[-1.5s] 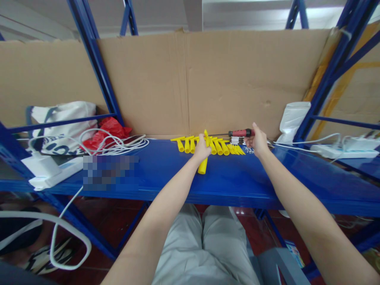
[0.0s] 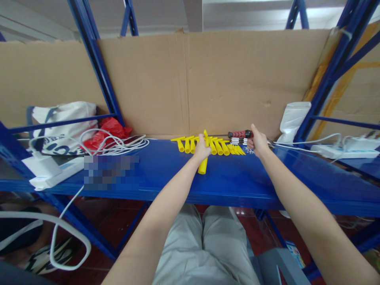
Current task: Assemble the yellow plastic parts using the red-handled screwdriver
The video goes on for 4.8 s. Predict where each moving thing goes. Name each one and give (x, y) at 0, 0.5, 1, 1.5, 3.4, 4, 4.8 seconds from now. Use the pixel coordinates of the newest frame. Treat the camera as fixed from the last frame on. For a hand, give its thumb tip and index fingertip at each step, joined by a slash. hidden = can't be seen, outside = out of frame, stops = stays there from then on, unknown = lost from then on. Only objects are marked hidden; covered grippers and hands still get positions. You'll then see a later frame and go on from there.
red-handled screwdriver: (239, 135) (242, 135) (228, 149) (220, 157) stops
yellow T-shaped plastic handle: (204, 159) (203, 159) (204, 160) (208, 159) (208, 160) (211, 160) (215, 157)
left hand: (209, 148)/(207, 136) (208, 149)/(206, 136) (209, 149)/(208, 135) (216, 152)/(216, 139) (217, 153)/(216, 140) (221, 149)/(217, 139) (227, 149)/(231, 144)
right hand: (250, 122)/(251, 134) (251, 128)/(256, 132) (234, 143)/(239, 146) (224, 156)/(227, 158) (255, 149)/(254, 152) (247, 141)/(245, 144) (225, 143)/(226, 147)

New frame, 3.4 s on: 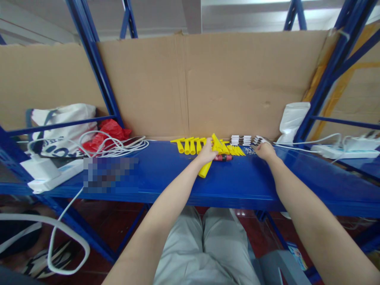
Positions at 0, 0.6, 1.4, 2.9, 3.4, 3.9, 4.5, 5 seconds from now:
yellow T-shaped plastic handle: (208, 162) (211, 161) (215, 158) (211, 158) (217, 149) (213, 152) (216, 151) (216, 151)
metal scraper blade: hidden hidden hidden hidden hidden (229, 148) (253, 138) (259, 150)
left hand: (217, 154)/(216, 141) (221, 150)/(216, 140) (227, 150)/(231, 145) (218, 149)/(218, 133) (217, 154)/(228, 145) (215, 155)/(228, 148) stops
right hand: (255, 150)/(254, 152) (247, 142)/(245, 144) (225, 144)/(226, 148) (251, 145)/(245, 145) (246, 144)/(243, 144) (228, 151)/(232, 151) (249, 138)/(253, 140) (260, 149)/(262, 146)

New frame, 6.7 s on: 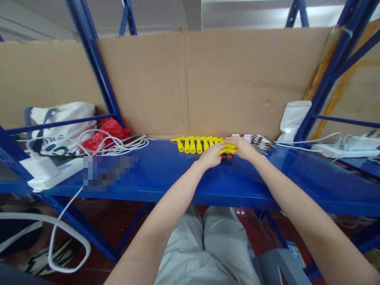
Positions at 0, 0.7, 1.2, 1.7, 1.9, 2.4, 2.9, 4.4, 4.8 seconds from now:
yellow T-shaped plastic handle: (221, 151) (221, 151) (221, 151) (221, 149) (222, 148) (229, 139) (177, 136) hidden (171, 145)
small yellow plastic plate: (230, 146) (244, 146) (241, 149) hidden hidden hidden hidden hidden hidden
left hand: (218, 155)/(228, 148) (218, 155)/(228, 148) (219, 155)/(228, 149) (217, 154)/(227, 146) (217, 154)/(226, 143) (218, 149)/(227, 141) (182, 144)/(181, 138) unknown
right hand: (229, 147)/(221, 144) (245, 144)/(247, 140) (243, 148)/(241, 147) (229, 140)/(227, 140) (226, 147)/(223, 141) (245, 130)/(244, 130) (239, 138)/(238, 137) (236, 142)/(233, 140) (235, 141)/(234, 141)

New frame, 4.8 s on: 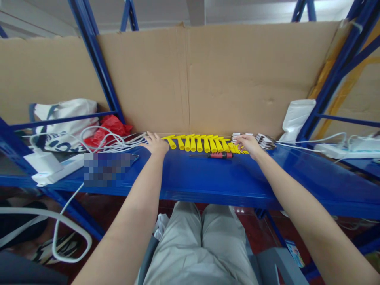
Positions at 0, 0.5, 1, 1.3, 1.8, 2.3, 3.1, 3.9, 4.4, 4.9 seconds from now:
yellow T-shaped plastic handle: (171, 142) (171, 142) (171, 142) (171, 142) (172, 142) (172, 142) (172, 142) (177, 140) (181, 138) (189, 137)
left hand: (162, 140)/(155, 133) (155, 145)/(146, 139) (169, 143)/(160, 138) (174, 146)/(171, 141) (176, 149)/(174, 141) stops
right hand: (235, 140)/(234, 139) (236, 141)/(233, 141) (234, 143)/(233, 144) (233, 145)/(233, 149) (232, 148)/(232, 152) (231, 149)/(232, 153) (231, 149)/(232, 153) (231, 149)/(232, 153) (231, 149)/(232, 153) (231, 147)/(229, 150)

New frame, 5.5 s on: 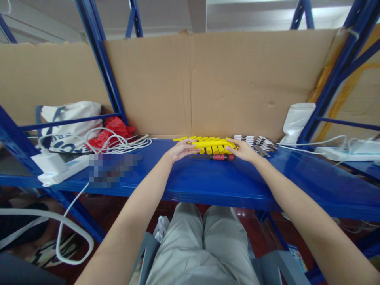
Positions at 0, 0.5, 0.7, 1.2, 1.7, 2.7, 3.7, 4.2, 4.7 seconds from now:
yellow T-shaped plastic handle: (210, 144) (211, 146) (211, 146) (204, 149) (196, 152) (192, 152) stops
metal scraper blade: hidden hidden hidden hidden hidden hidden hidden (259, 149) (257, 140)
small yellow plastic plate: (232, 145) (230, 143) (229, 143) (217, 146) (211, 146) (206, 147) stops
left hand: (196, 146)/(195, 142) (201, 151)/(199, 148) (205, 153)/(201, 152) (208, 151)/(208, 147) (206, 151)/(205, 146) (202, 152)/(201, 149) stops
right hand: (225, 147)/(224, 140) (226, 143)/(224, 139) (226, 143)/(223, 138) (215, 150)/(213, 141) (212, 156)/(209, 146) (255, 150)/(253, 152) unknown

